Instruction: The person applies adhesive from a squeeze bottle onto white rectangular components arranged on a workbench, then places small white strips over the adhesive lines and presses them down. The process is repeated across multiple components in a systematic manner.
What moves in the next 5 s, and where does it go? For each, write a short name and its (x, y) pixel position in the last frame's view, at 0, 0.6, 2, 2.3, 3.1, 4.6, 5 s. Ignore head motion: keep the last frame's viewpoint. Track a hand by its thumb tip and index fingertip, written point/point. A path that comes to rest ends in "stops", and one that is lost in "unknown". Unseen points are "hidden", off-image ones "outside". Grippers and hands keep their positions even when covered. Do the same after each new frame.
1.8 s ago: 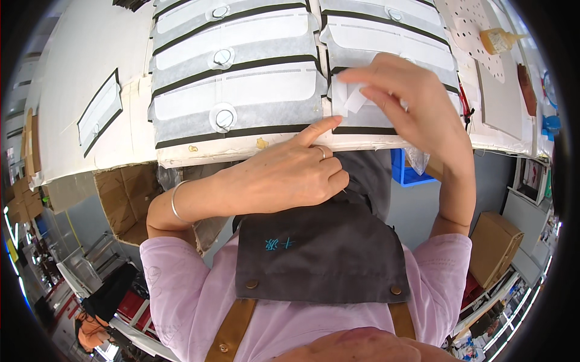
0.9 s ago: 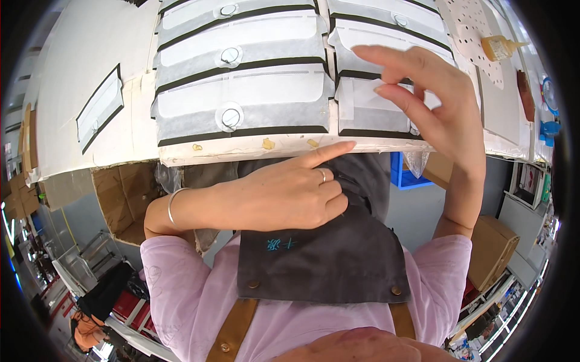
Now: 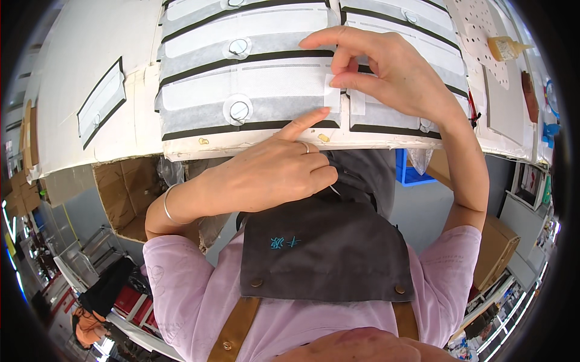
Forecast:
small white strip: hidden hidden (388, 123) (373, 50) (352, 44) stops
left hand: (310, 180)/(316, 178) (313, 178)/(317, 179) (266, 156)/(261, 147) (323, 142)/(321, 131) (334, 104)/(328, 98) (276, 74)/(268, 73) (221, 100)/(215, 101)
right hand: (339, 80)/(305, 46) (362, 103)/(336, 78) (401, 118)/(405, 104) (383, 46)/(394, 39) (358, 36)/(365, 31) (369, 59)/(358, 46) (335, 48)/(339, 42)

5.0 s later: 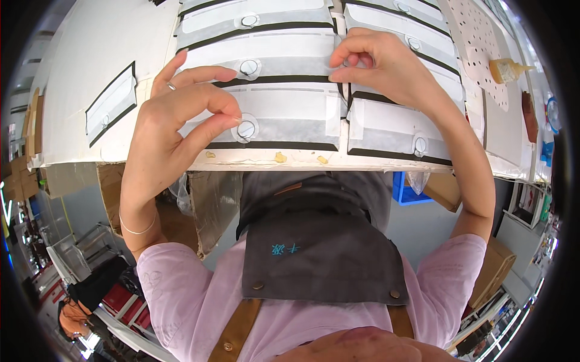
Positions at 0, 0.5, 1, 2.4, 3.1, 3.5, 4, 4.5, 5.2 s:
small white strip: hidden (286, 92) (279, 101) (333, 57) stops
small white strip: hidden hidden hidden hidden hidden hidden (334, 53) (329, 37) hidden
left hand: (230, 119)/(225, 119) (290, 103)/(288, 71) (289, 95)/(279, 96) (304, 96)/(299, 89) (304, 88)/(301, 81) (307, 50)/(306, 44) (334, 58)/(329, 48) (334, 44)/(329, 34) (303, 81)/(333, 69)
right hand: (339, 74)/(344, 68) (372, 119)/(370, 104) (375, 120)/(376, 109) (335, 44)/(345, 42) (351, 40)/(348, 33) (363, 65)/(347, 53) (391, 83)/(365, 61) (385, 78)/(372, 65) (360, 58)/(363, 57)

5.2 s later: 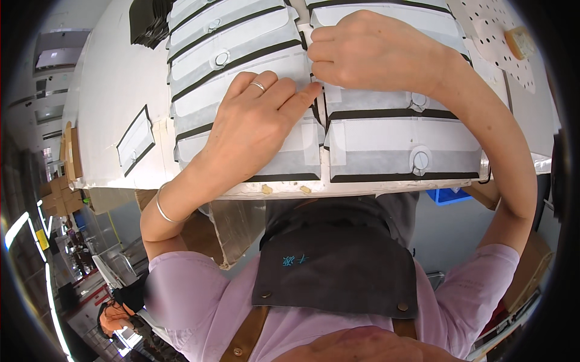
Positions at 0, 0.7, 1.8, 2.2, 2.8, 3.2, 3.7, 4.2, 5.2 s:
left hand: (284, 107)/(312, 88) (288, 109)/(314, 88) (279, 91)/(314, 70) (267, 82)/(319, 72) (299, 56)/(320, 59) (299, 57)/(315, 65) (302, 55)/(316, 64) (305, 53)/(316, 62) (319, 63)/(315, 61)
right hand: (341, 68)/(343, 66) (339, 71)/(347, 68) (371, 84)/(346, 69) (368, 76)/(341, 68) (373, 85)/(348, 70) stops

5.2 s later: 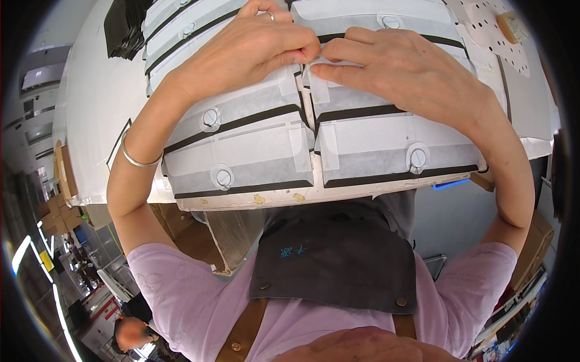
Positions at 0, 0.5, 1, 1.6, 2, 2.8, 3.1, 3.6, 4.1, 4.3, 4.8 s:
small white strip: hidden hidden hidden hidden hidden (273, 73) (274, 81) (281, 24) stops
left hand: (303, 60)/(298, 59) (308, 63)/(302, 62) (297, 59)/(294, 60) (301, 61)/(293, 62) (301, 60)/(302, 58) (285, 93)/outside (290, 79)/(259, 10) (254, 52)/(249, 21) (275, 85)/(273, 29) stops
right hand: (364, 79)/(325, 65) (364, 79)/(325, 63) (364, 80)/(324, 66) (361, 81)/(332, 65) (365, 76)/(326, 64) (289, 68)/(294, 72) (274, 79)/(283, 81) (277, 13)/(283, 13) (272, 9)/(280, 5) stops

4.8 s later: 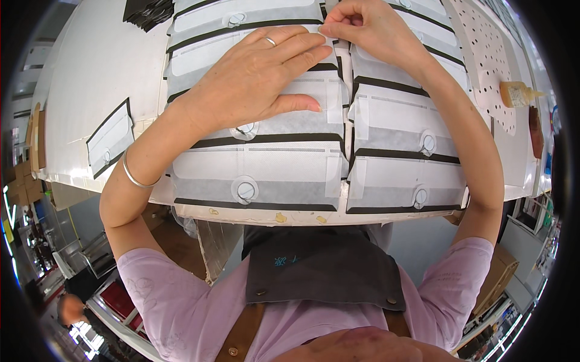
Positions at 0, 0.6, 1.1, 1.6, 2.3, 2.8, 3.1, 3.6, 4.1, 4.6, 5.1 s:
left hand: (310, 106)/(330, 50) (312, 113)/(328, 54) (312, 117)/(327, 55) (306, 101)/(324, 53) (338, 97)/(342, 94) (342, 93)/(342, 86) (340, 94)/(338, 87) (341, 93)/(341, 86) (339, 94)/(336, 85) (337, 97)/(342, 88) (339, 90)/(338, 85)
right hand: (327, 29)/(333, 32) (324, 30)/(333, 28) (324, 28)/(330, 29) (331, 25)/(329, 16) (391, 127)/(374, 104) (386, 129)/(367, 102) stops

